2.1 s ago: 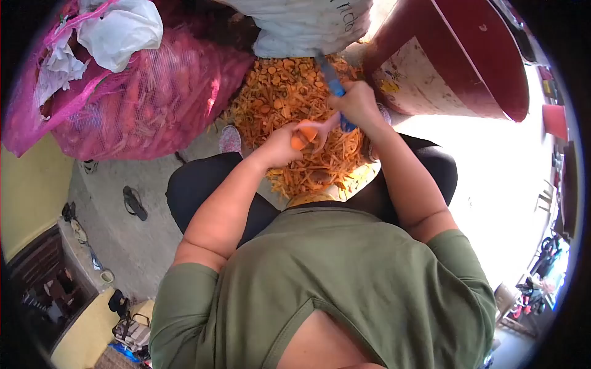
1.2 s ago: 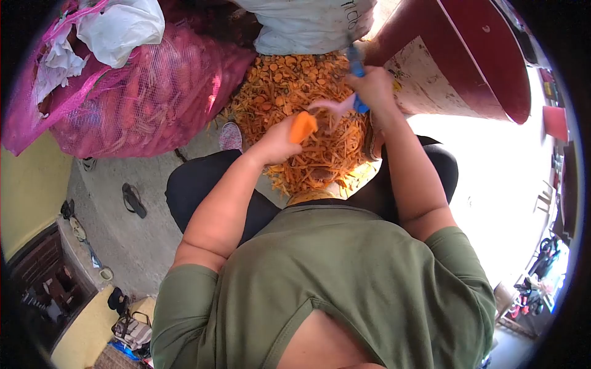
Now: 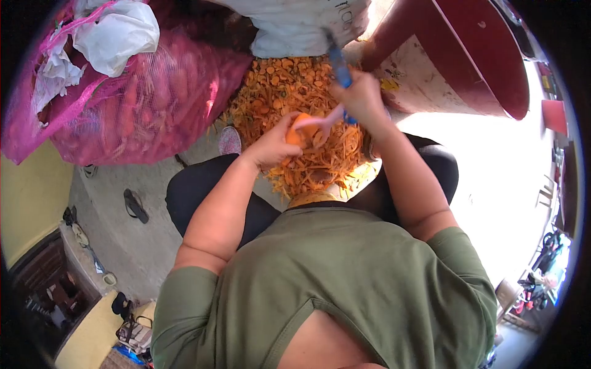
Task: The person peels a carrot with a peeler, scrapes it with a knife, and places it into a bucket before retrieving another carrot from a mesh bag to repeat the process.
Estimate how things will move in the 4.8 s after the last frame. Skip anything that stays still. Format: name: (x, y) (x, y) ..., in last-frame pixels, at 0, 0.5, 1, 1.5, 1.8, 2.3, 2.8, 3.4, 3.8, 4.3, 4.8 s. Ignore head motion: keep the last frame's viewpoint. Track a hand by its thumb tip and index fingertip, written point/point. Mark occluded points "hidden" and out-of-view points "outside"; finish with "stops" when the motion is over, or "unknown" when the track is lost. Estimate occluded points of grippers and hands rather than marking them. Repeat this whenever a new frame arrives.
peeled carrot: (298, 130) (290, 139) (286, 138) (278, 130) (275, 129) (279, 131) (286, 143) hidden hidden hidden hidden
pink Y-shaped peeler: (323, 125) (313, 135) (326, 108) (314, 118) (305, 133) (315, 122) (328, 93) (339, 134) (449, 150) hidden hidden
blue utility knife: (341, 72) (325, 79) (352, 60) (338, 73) (325, 80) (336, 73) (363, 58) (329, 89) (456, 134) (421, 138) (416, 127)
left hand: (299, 153)/(304, 118) (287, 114)/(301, 121) (285, 111)/(300, 123) (268, 101)/(276, 108) (262, 102)/(268, 108) (268, 104)/(283, 113) (286, 113)/(301, 126) unknown
right hand: (336, 87)/(343, 88) (323, 96)/(331, 96) (341, 77)/(349, 80) (327, 91)/(337, 96) (316, 98)/(325, 103) (326, 89)/(334, 91) (349, 69)/(357, 72) (346, 114)/(351, 107) (457, 143)/(464, 149) (419, 157)/(413, 158) (413, 137)/(414, 141)

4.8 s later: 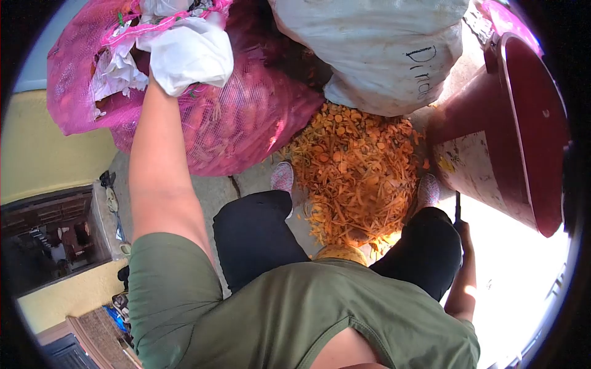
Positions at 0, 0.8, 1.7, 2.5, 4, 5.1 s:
carrot: hidden hidden (238, 170) (336, 198) (339, 199) (342, 201)
pink Y-shaped peeler: hidden hidden (475, 259) (365, 190) (367, 186) (379, 173)
blue utility knife: (458, 214) hidden (490, 256) (399, 145) (383, 142) (403, 138)
left hand: (208, 52)/(214, 43) (156, 40)/(151, 42) (223, 145)/(245, 146) (339, 166)/(350, 177) (343, 173)/(357, 180) (347, 181)/(357, 186)
right hand: (453, 223)/(453, 227) (446, 234)/(444, 243) (484, 266)/(485, 270) (377, 168)/(393, 172) (381, 164)/(394, 169) (389, 156)/(403, 161)

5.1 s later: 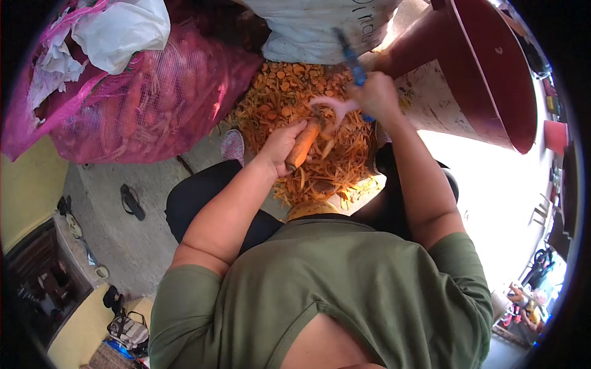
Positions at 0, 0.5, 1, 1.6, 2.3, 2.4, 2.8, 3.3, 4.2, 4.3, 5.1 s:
carrot: (303, 145) (302, 144) (301, 152) (300, 151) (301, 148) (302, 150) (302, 151) (305, 153) (301, 152) (301, 157) (300, 151)
pink Y-shaped peeler: (337, 109) (330, 123) (323, 141) (325, 136) (336, 113) (319, 149) (321, 148) (339, 114) (329, 129) (324, 143) (342, 106)
blue utility knife: (356, 70) (346, 80) (327, 92) (335, 89) (356, 71) (321, 95) (322, 97) (353, 71) (339, 82) (323, 93) (361, 67)
right hand: (344, 89)/(360, 94) (334, 99)/(348, 103) (323, 114)/(342, 115) (328, 112)/(343, 113) (344, 92)/(359, 99) (321, 118)/(337, 119) (324, 116)/(339, 117) (348, 94)/(360, 101) (335, 104)/(349, 109) (328, 114)/(343, 116) (353, 85)/(364, 96)

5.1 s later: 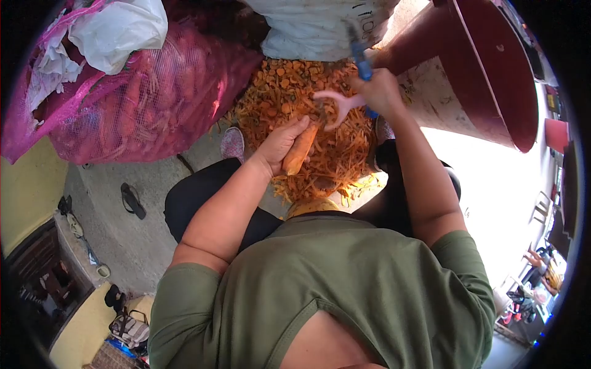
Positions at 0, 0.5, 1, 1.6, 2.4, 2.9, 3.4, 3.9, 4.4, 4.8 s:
pink Y-shaped peeler: (343, 103) (332, 126) (327, 140) (331, 123) (333, 122) (317, 153) (335, 116) (331, 119) (341, 105) (341, 104)
blue utility knife: (362, 64) (342, 78) (327, 90) (343, 78) (345, 76) (315, 100) (346, 76) (344, 74) (359, 65) (358, 66)
right hand: (353, 82)/(364, 93) (338, 95)/(352, 101) (324, 112)/(341, 114) (336, 100)/(351, 106) (336, 98)/(353, 104) (319, 122)/(338, 123) (342, 94)/(356, 100) (336, 95)/(354, 104) (348, 85)/(363, 95) (343, 85)/(361, 94)

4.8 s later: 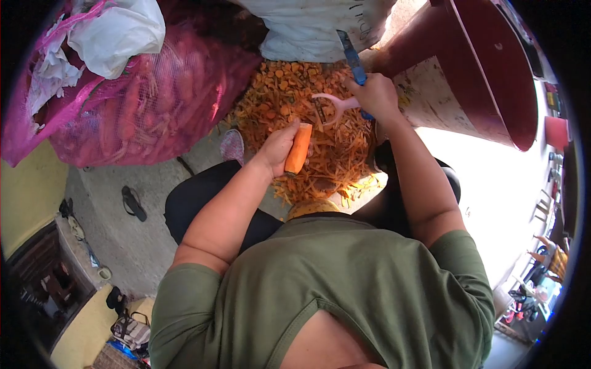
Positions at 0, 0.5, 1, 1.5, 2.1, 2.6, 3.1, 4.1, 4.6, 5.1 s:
carrot: (298, 149) (291, 139) (297, 137) (299, 135) (296, 112) (296, 117) (299, 122) (308, 122) (319, 195) (314, 194)
pink Y-shaped peeler: (339, 105) (332, 155) hidden hidden (331, 152) (326, 158) (330, 159) (337, 159) (345, 181) (349, 157)
blue utility knife: (356, 67) (322, 132) (322, 131) (325, 127) (327, 118) (323, 123) (324, 122) (349, 126) (367, 126) (387, 119)
left hand: (296, 119)/(311, 130) (303, 131)/(301, 137) (308, 131)/(306, 139) (312, 131)/(309, 138) (299, 114)/(292, 107) (305, 124)/(297, 122) (310, 127)/(301, 127) (316, 137)/(301, 123) (311, 205)/(305, 193) (303, 208)/(299, 199)
right hand: (341, 87)/(358, 96) (329, 155)/(344, 139) (329, 147)/(346, 137) (332, 138)/(348, 129) (333, 140)/(344, 133) (334, 139)/(344, 134) (334, 137)/(343, 136) (347, 142)/(360, 136) (363, 150)/(367, 141) (368, 144)/(378, 141)

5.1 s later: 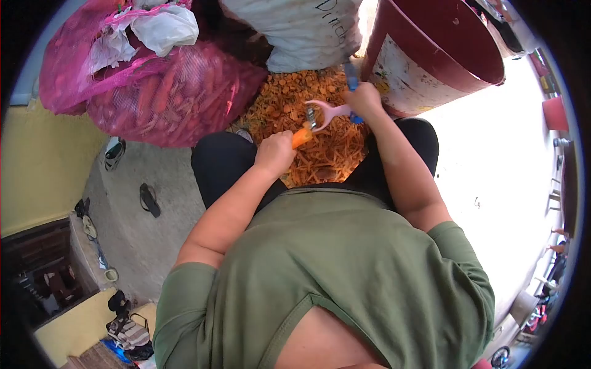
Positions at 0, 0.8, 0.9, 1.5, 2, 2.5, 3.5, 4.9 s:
carrot: (300, 137) (289, 124) (290, 122) (283, 122) (290, 130) (291, 129) hidden hidden
pink Y-shaped peeler: (329, 113) (339, 102) (331, 108) (325, 104) (315, 108) (314, 114) (318, 129) (299, 115)
blue utility knife: (352, 78) (358, 70) (349, 74) (340, 67) (327, 72) (323, 78) (310, 99) (290, 94)
left hand: (292, 150)/(288, 142) (293, 134)/(285, 131) (292, 124)/(293, 126) (283, 106)/(291, 111) (286, 114)/(297, 116) (290, 110)/(299, 114) (147, 46)/(142, 46) unknown
right hand: (341, 98)/(351, 99) (353, 86)/(360, 88) (346, 87)/(355, 89) (332, 82)/(342, 87) (324, 86)/(331, 87) (319, 90)/(327, 90) (321, 111)/(330, 110) (297, 105)/(309, 100)

